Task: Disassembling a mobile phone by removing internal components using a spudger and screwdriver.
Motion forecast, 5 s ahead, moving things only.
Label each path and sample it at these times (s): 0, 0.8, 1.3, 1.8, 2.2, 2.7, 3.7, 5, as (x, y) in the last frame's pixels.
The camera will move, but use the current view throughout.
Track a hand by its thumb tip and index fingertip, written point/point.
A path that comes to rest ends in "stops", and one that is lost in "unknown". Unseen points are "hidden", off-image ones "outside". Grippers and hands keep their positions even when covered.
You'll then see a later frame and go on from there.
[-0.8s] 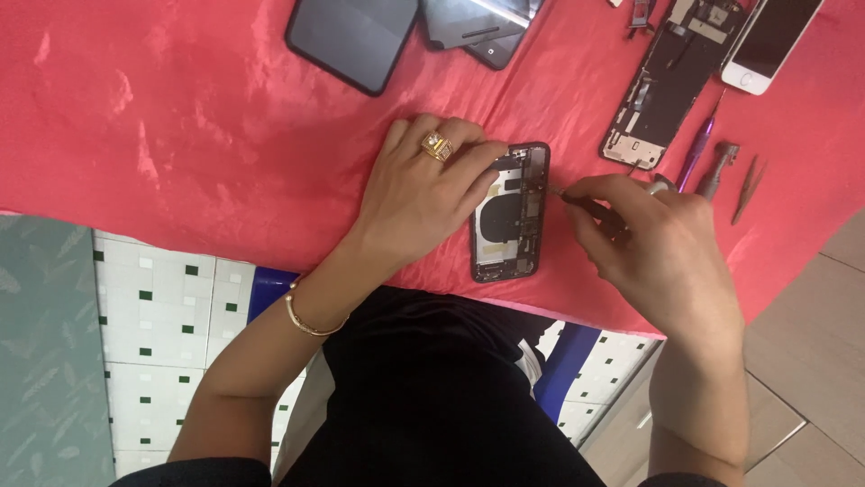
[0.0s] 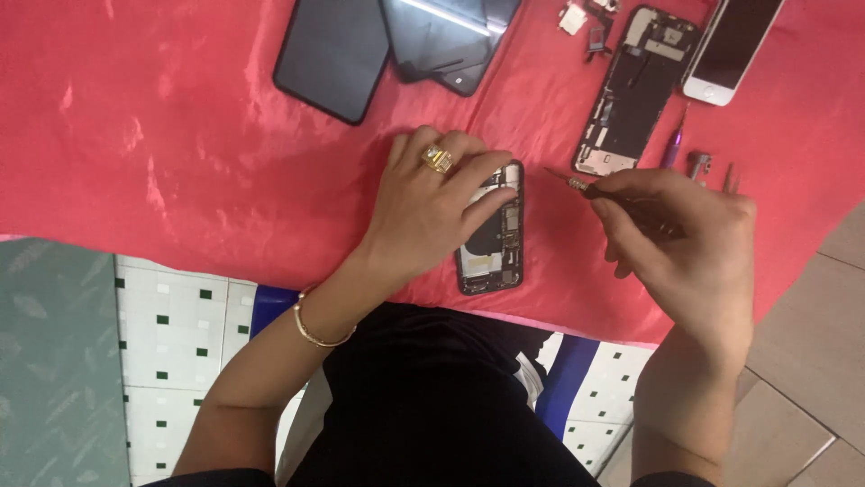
dark precision screwdriver with silver collar: (615, 199) (781, 164) (784, 131) (766, 138) (758, 141) (752, 146) (790, 150) (778, 145)
left hand: (513, 190)/(503, 158) (646, 124)/(634, 126) (705, 73)/(707, 69) (713, 58)/(720, 47) (672, 55)/(683, 40) (690, 56)/(695, 55) (720, 58)/(718, 61) (683, 49)/(683, 68)
right hand: (599, 200)/(602, 192) (760, 159)/(752, 158) (764, 126)/(774, 111) (753, 135)/(763, 132) (750, 137)/(765, 131) (746, 145)/(754, 135) (783, 146)/(789, 136) (774, 151)/(776, 140)

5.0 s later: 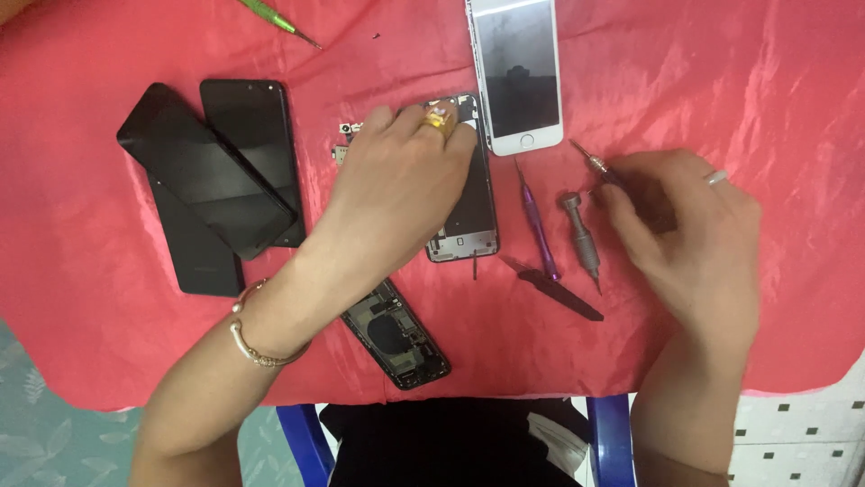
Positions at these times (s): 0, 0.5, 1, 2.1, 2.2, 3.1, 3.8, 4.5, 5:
dark precision screwdriver with silver collar: (615, 181) (616, 180) (606, 178) (587, 183) stops
left hand: (425, 148)/(443, 158) (437, 178)/(440, 162) (415, 164)/(435, 168) (302, 216)/(305, 210) (295, 217)/(296, 212) (284, 232)/(285, 230) (292, 233)/(294, 232) (294, 234)/(296, 236) (305, 240)/(302, 240)
right hand: (611, 190)/(612, 175) (614, 187)/(614, 174) (611, 187)/(608, 169) (597, 196)/(592, 173) (601, 193)/(594, 174) (598, 191)/(599, 173) (599, 191)/(597, 173) (600, 188)/(599, 170) (603, 178)/(601, 166)

